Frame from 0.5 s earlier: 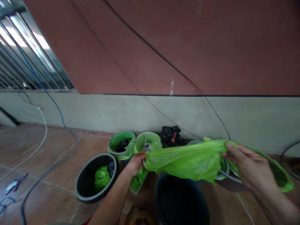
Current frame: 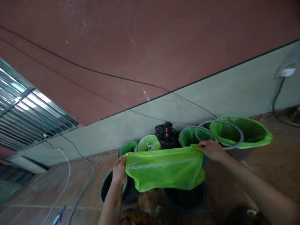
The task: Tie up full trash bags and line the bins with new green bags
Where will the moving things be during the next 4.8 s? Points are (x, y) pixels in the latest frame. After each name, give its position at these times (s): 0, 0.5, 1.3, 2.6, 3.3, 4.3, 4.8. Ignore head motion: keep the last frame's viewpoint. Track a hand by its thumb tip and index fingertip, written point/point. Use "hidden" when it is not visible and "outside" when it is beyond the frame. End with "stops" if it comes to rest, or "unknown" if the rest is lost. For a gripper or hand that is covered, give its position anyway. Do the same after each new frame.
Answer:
green plastic bin liner: (165, 169) (191, 210) (213, 212) (204, 210) (205, 223) (208, 224) outside
left hand: (129, 156)/(128, 157) (165, 166)/(166, 166) (164, 183)/(163, 186) (167, 174)/(166, 179) (187, 186)/(180, 195) (168, 165)/(168, 171) (177, 154)/(177, 158)
right hand: (197, 147)/(198, 151) (176, 178)/(167, 157) (200, 156)/(197, 152) (198, 151)/(196, 154) (203, 154)/(202, 158) (197, 164)/(196, 148) (179, 177)/(178, 174)

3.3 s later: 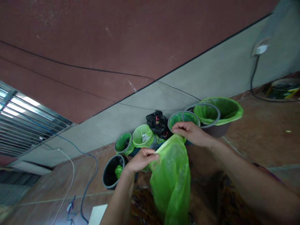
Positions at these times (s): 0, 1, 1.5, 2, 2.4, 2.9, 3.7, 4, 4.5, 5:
green plastic bin liner: (171, 178) (173, 179) (173, 184) (169, 170) (167, 169) (181, 159) (179, 154) (174, 152) (162, 150) (157, 153)
left hand: (160, 157)/(157, 164) (147, 145)/(150, 150) (153, 134)/(156, 138) (141, 136)/(140, 142) (145, 129)/(144, 136) (154, 144)/(153, 136) (140, 152)/(141, 152) (141, 145)/(143, 146) (126, 151)/(128, 156) (128, 148)/(129, 151)
right hand: (172, 131)/(174, 135) (167, 139)/(167, 127) (159, 153)/(159, 151) (171, 135)/(169, 134) (156, 153)/(158, 135) unknown

